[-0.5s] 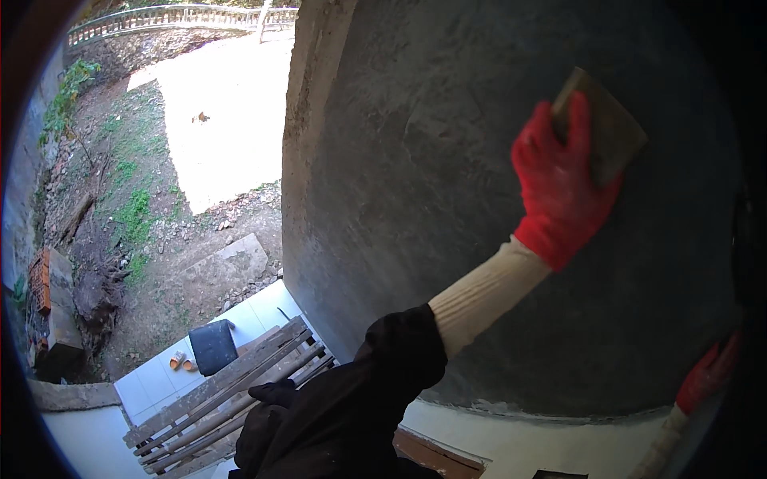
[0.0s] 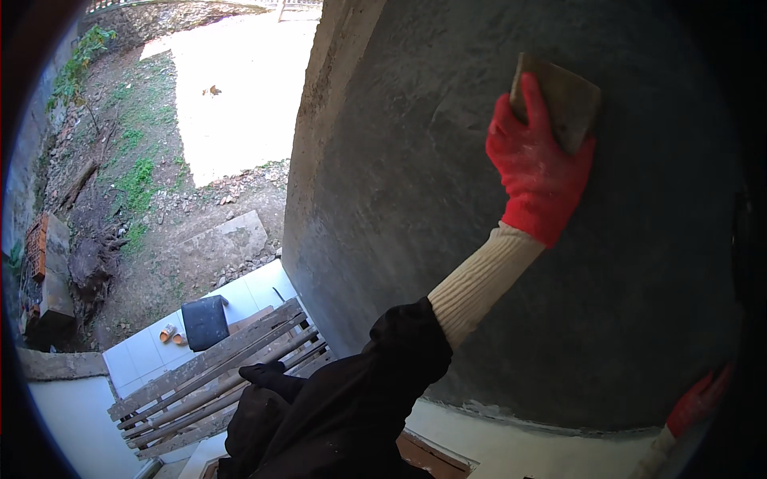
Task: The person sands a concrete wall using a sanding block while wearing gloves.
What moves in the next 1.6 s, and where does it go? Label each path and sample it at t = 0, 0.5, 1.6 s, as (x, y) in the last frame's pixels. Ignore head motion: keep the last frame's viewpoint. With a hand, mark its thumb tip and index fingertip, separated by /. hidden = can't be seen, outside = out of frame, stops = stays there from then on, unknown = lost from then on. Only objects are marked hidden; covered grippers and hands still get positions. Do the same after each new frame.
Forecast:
brown rectangular sanding block: (556, 102) (497, 99) (644, 75)
left hand: (588, 147)/(531, 84) (549, 145)/(488, 78) (643, 128)/(640, 43)

